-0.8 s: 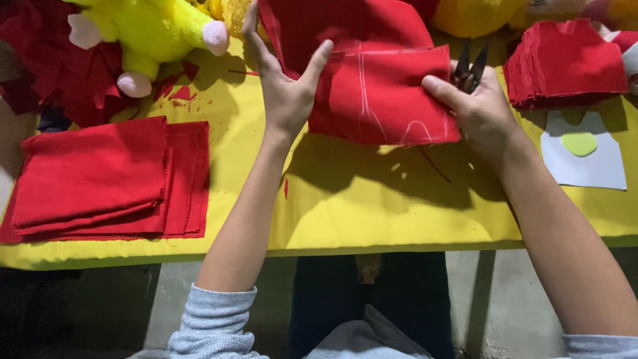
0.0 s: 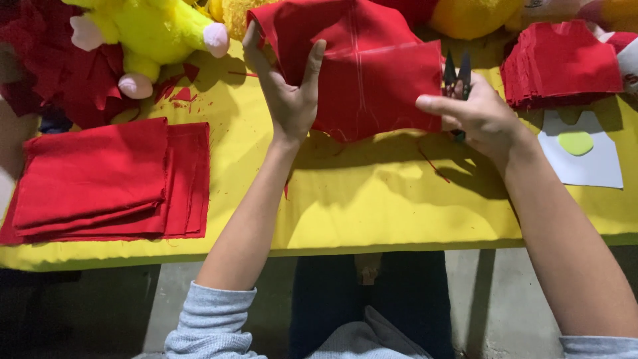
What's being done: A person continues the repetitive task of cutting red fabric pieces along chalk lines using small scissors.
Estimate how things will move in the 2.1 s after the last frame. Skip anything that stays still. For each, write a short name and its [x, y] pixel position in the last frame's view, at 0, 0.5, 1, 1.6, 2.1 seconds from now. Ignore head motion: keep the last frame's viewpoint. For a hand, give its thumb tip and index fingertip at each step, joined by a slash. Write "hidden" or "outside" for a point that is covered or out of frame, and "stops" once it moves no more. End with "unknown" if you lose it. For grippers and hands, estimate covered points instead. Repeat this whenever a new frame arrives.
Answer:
red fabric with chalk outlines: [359, 68] [361, 70] [348, 113] [351, 121] [352, 106]
small black scissors: [457, 84] [457, 80] [454, 122] [417, 102] hidden
left hand: [320, 45]/[259, 18] [321, 41]/[274, 14] [288, 80]/[271, 8] [322, 90]/[284, 44] [317, 88]/[319, 34]
right hand: [418, 102]/[415, 86] [421, 94]/[438, 93] [417, 146]/[421, 139] [387, 114]/[408, 107] [383, 94]/[380, 83]

